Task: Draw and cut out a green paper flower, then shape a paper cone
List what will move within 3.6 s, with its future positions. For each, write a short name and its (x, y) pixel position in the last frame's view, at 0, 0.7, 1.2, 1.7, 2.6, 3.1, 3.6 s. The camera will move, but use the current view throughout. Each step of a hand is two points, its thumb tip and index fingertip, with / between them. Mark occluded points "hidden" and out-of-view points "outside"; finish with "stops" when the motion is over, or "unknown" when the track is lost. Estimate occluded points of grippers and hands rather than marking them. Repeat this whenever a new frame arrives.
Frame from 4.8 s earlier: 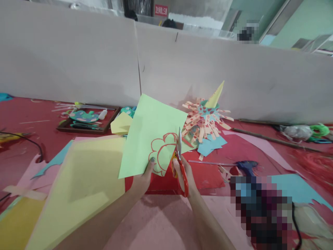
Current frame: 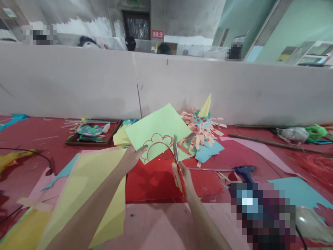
light green paper with red flower drawing: (158, 133) (164, 128) (157, 129) (157, 132) (165, 137) stops
left hand: (150, 146)/(149, 141) (153, 136)/(153, 133) (147, 139)/(145, 135) (146, 142)/(145, 136) (146, 147)/(145, 141) unknown

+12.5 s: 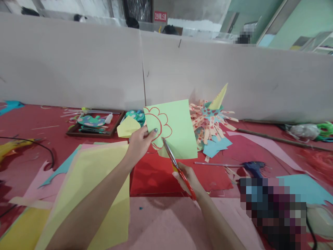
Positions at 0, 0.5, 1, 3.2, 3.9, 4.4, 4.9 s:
light green paper with red flower drawing: (171, 129) (170, 129) (170, 129) hidden (171, 123) (175, 127) (183, 125)
red and yellow handled scissors: (177, 167) (177, 168) (177, 168) (180, 167) (185, 160) (190, 159) (189, 160)
right hand: (171, 172)/(179, 175) (170, 173)/(181, 175) (170, 173)/(181, 175) (181, 169)/(178, 177) (180, 163)/(181, 167) (183, 159)/(184, 164) (181, 160)/(183, 166)

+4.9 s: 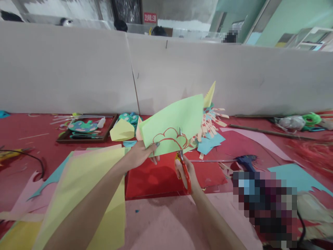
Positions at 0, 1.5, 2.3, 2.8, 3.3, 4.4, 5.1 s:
left hand: (163, 145)/(158, 157) (170, 154)/(171, 158) (169, 154)/(168, 160) (168, 151)/(165, 163) (166, 149)/(161, 162) (157, 142)/(153, 155) (153, 137)/(148, 146)

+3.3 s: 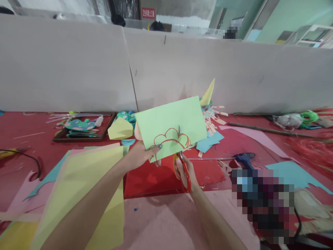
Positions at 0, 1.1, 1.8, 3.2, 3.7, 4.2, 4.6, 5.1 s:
left hand: (165, 147)/(160, 160) (155, 140)/(152, 153) (152, 135)/(146, 145) (146, 131)/(144, 130) (163, 139)/(161, 139) (158, 137)/(158, 141) (158, 139)/(156, 148) (165, 144)/(159, 152)

